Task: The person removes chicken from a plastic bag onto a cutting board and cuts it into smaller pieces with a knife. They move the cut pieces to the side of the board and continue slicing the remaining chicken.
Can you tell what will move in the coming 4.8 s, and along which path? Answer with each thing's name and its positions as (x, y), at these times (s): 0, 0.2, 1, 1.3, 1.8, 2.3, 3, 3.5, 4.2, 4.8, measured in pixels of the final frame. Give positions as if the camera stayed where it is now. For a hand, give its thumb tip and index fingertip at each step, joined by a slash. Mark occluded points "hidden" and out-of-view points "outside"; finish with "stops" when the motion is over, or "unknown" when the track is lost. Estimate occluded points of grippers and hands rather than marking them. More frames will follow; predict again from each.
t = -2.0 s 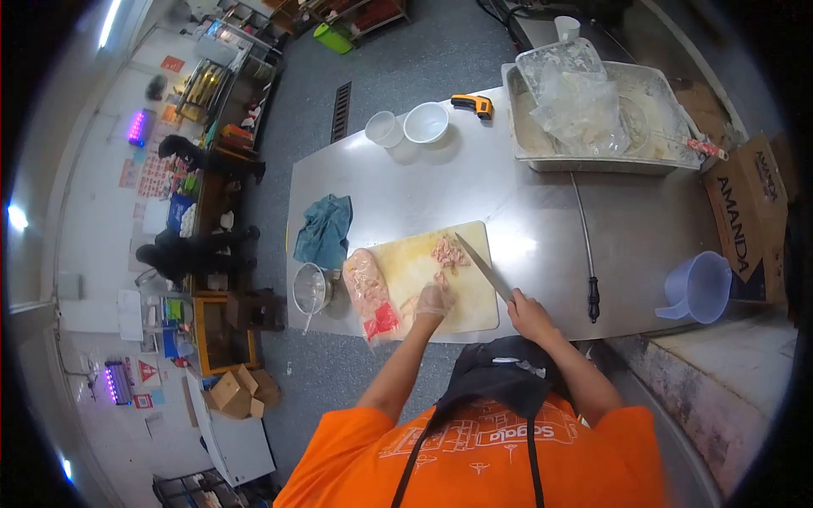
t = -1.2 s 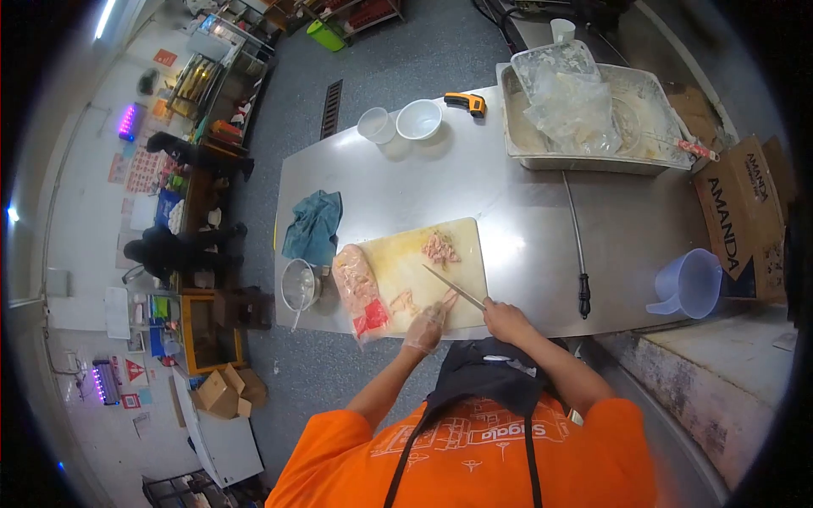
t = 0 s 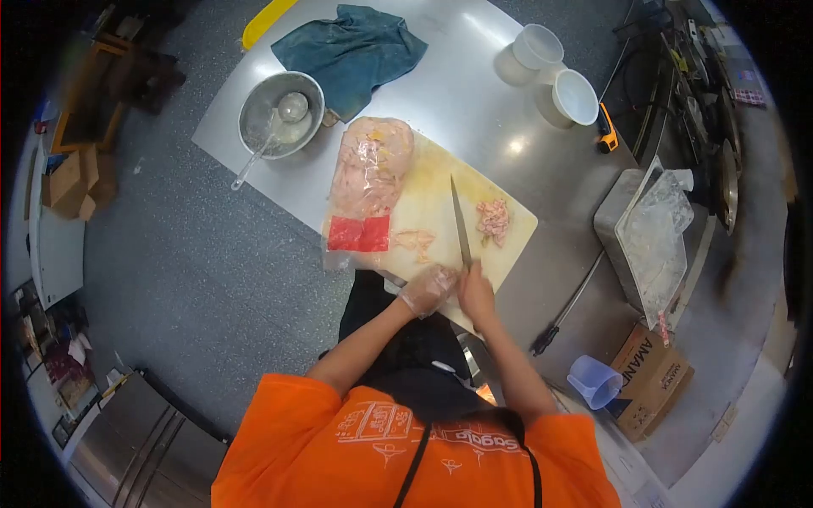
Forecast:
long kitchen knife: (462, 235) (461, 222) (511, 297) (497, 296) (531, 284) (492, 279) (468, 259) (483, 245) (483, 269) (460, 262)
thin raw chicken scrap: (414, 240) (414, 240) (478, 269) hidden hidden hidden hidden hidden hidden hidden
long raw chicken strip: hidden hidden hidden hidden hidden hidden hidden hidden (428, 223) (412, 208)
left hand: (449, 291)/(452, 285) (443, 279)/(443, 274) (489, 276)/(475, 263) (490, 255)/(486, 246) (377, 239)/(372, 231) (347, 184)/(345, 182) (343, 182)/(350, 176) outside (414, 225)/(419, 219) (410, 194)/(408, 192)
right hand: (463, 275)/(471, 267) (462, 264)/(471, 257) (509, 333)/(511, 324) (500, 324)/(501, 315) (533, 315)/(534, 308) (503, 316)/(506, 310) (468, 294)/(473, 289) (473, 298)/(476, 296) (472, 299)/(475, 302) (457, 296)/(462, 295)

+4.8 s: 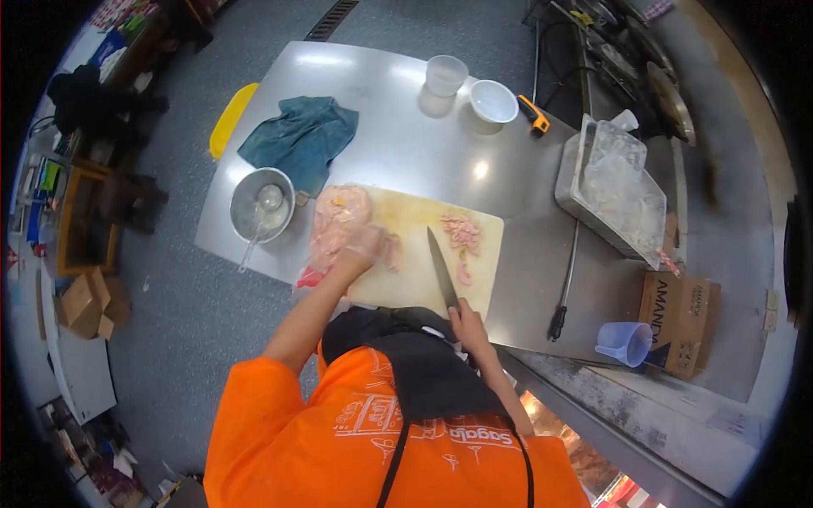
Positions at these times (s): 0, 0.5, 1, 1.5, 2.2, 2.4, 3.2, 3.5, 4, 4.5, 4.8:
long kitchen knife: (445, 279) (446, 281) (448, 284) (453, 277) (453, 272) (438, 281) (430, 277) (440, 289) (420, 279) (408, 236) (416, 265)
wide raw chicken piece: hidden hidden hidden (392, 248) (403, 278) (413, 274) (422, 274) (415, 274) (405, 276) (398, 275) (388, 275)
long raw chicken strip: (391, 250) (374, 225) (388, 252) stops
left hand: (383, 238)/(381, 238) (371, 229)/(371, 226) (366, 234)/(364, 229) (387, 229)/(392, 220) (421, 279)/(426, 259) (415, 284)/(421, 275) (410, 283)/(409, 279) (407, 291)/(407, 285) (404, 289)/(410, 280) (401, 296)/(408, 286) (387, 282)/(391, 278)
right hand: (452, 309)/(457, 306) (453, 312)/(458, 312) (456, 309)/(460, 308) (456, 307)/(460, 308) (453, 303)/(457, 305) (447, 310)/(452, 309) (442, 305)/(447, 303) (445, 314)/(452, 310) (427, 302)/(435, 299) (414, 280)/(423, 272) (417, 295)/(425, 287)

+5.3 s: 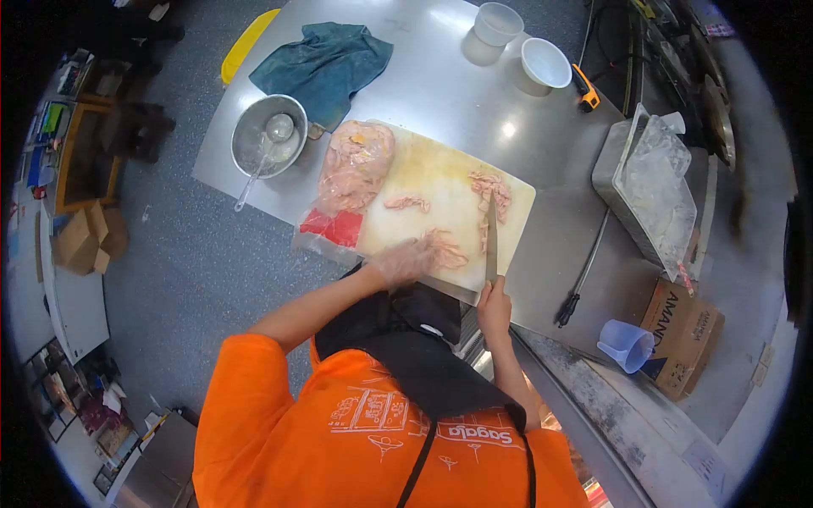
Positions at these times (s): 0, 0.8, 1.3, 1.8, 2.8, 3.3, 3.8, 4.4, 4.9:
long kitchen knife: (492, 250) (472, 256) (472, 255) (463, 188) (449, 206) (433, 271) (438, 211) (490, 273) (479, 257)
wide raw chicken piece: (445, 250) (443, 251) (444, 250) (434, 240) (431, 238) (433, 244) (443, 240) (451, 248) (451, 248)
left hand: (423, 266)/(437, 259) (429, 258)/(428, 226) (428, 262)/(436, 236) (432, 275)/(441, 265) (418, 270)/(427, 262) (410, 267)/(413, 260) (412, 265)/(417, 259) (426, 232)/(425, 226) (419, 234)/(415, 229)
right hand: (485, 283)/(492, 281) (471, 288)/(477, 286) (470, 290)/(477, 288) (457, 229)/(468, 220) (442, 241)/(452, 238) (427, 303)/(436, 300) (430, 242)/(440, 239) (478, 304)/(482, 304) (480, 295)/(484, 290)

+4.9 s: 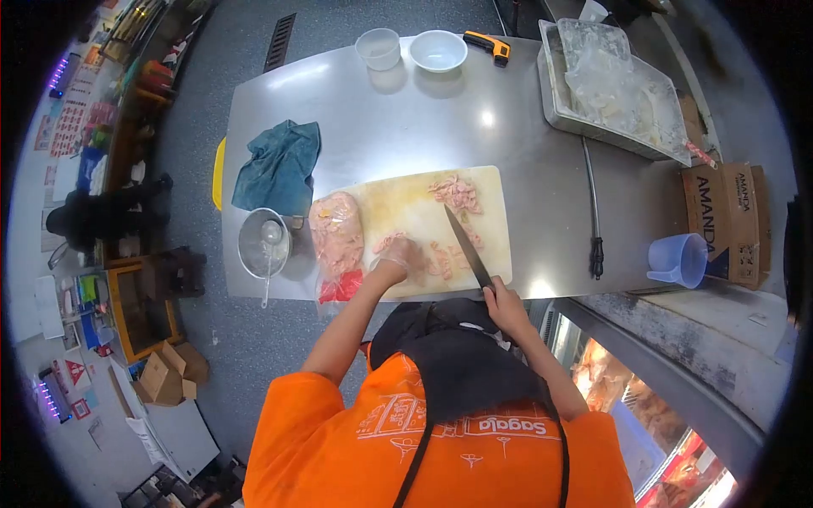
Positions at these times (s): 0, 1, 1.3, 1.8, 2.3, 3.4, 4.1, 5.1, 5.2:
long kitchen knife: (471, 255) (490, 256) (485, 252) (460, 248) (449, 260) (431, 226) (501, 263) (434, 288) (432, 281)
wide raw chicken piece: (445, 260) (448, 257) (445, 262) (447, 259) (455, 254) (454, 246) (428, 254) stops
left hand: (414, 262)/(410, 259) (433, 247)/(427, 247) (438, 261)/(429, 259) (441, 264)/(437, 264) (442, 273)/(441, 269) (426, 263)/(424, 255) (452, 235)/(446, 234) (397, 231)/(393, 226) (380, 234)/(376, 227)
right hand: (487, 289)/(492, 282) (498, 291)/(502, 286) (493, 287)/(497, 284) (472, 282)/(477, 278) (464, 291)/(470, 287) (448, 265)/(455, 255) (501, 300)/(508, 296) (464, 308)/(468, 301) (457, 305)/(461, 297)

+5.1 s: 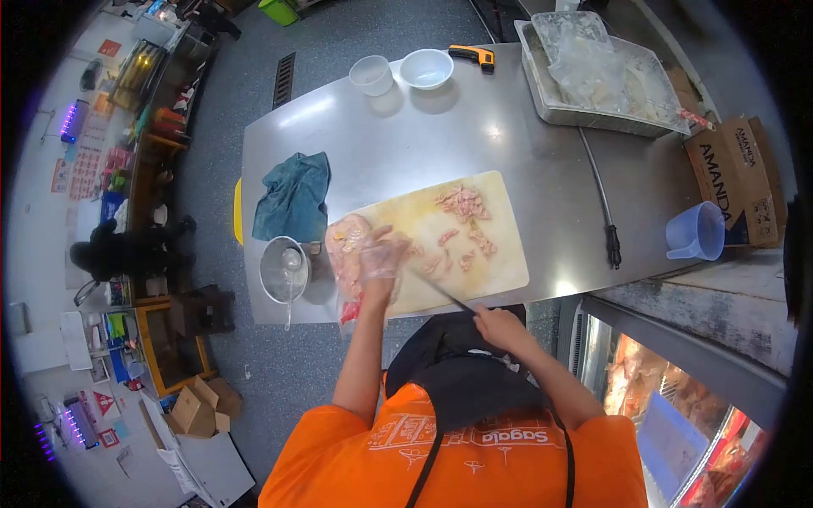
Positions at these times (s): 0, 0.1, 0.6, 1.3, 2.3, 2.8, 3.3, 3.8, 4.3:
long kitchen knife: (451, 297) (448, 291) (470, 272) (468, 264) (476, 262) (492, 242) (463, 251) (476, 265) (497, 251)
long raw chicken strip: (406, 253) (406, 253) (406, 253) (406, 253) (407, 253) (418, 249) (431, 244) (454, 258) (454, 259)
left hand: (405, 242)/(401, 237) (389, 247)/(385, 241) (427, 253)/(425, 254) (427, 272)/(425, 273) (426, 245)/(423, 237) (400, 255)/(409, 261) (446, 265)/(444, 266) (451, 286)/(453, 279) (447, 289)/(447, 289)
right hand: (482, 314)/(486, 307) (475, 311)/(480, 304) (493, 298)/(499, 293) (484, 296)/(491, 290) (486, 298)/(495, 289) (503, 276)/(511, 268) (474, 289)/(484, 276) (480, 292)/(491, 281) (506, 279)/(513, 275)

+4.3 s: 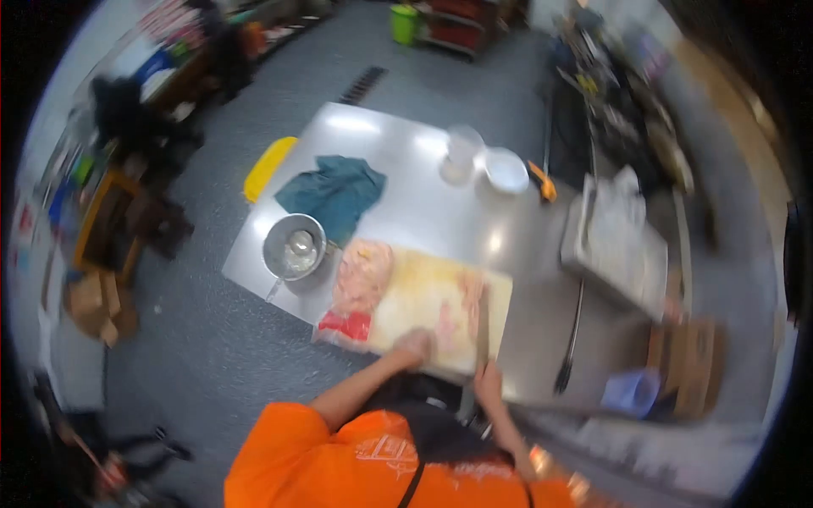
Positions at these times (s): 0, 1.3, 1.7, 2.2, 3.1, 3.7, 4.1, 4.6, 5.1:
long kitchen knife: (483, 339) (472, 337) (476, 343) (473, 338) (454, 287) (434, 328) (429, 309) (475, 332) (475, 334)
long raw chicken strip: (446, 328) (446, 335) (450, 337) (449, 338) (434, 338) (434, 334) (428, 334) (427, 324) (450, 328)
left hand: (428, 349)/(426, 349) (430, 353)/(444, 346) (430, 345)/(436, 336) (439, 347)/(429, 342) (428, 355)/(433, 347) (420, 349)/(429, 336) (426, 342)/(421, 341) (430, 325)/(424, 331) (421, 348)/(435, 345)
right hand: (480, 364)/(484, 363) (469, 368)/(473, 367) (474, 371)/(478, 370) (471, 369)/(476, 369) (451, 314)/(459, 309) (434, 351)/(442, 346) (433, 337)/(440, 334) (476, 362)/(482, 360) (476, 361)/(483, 360)

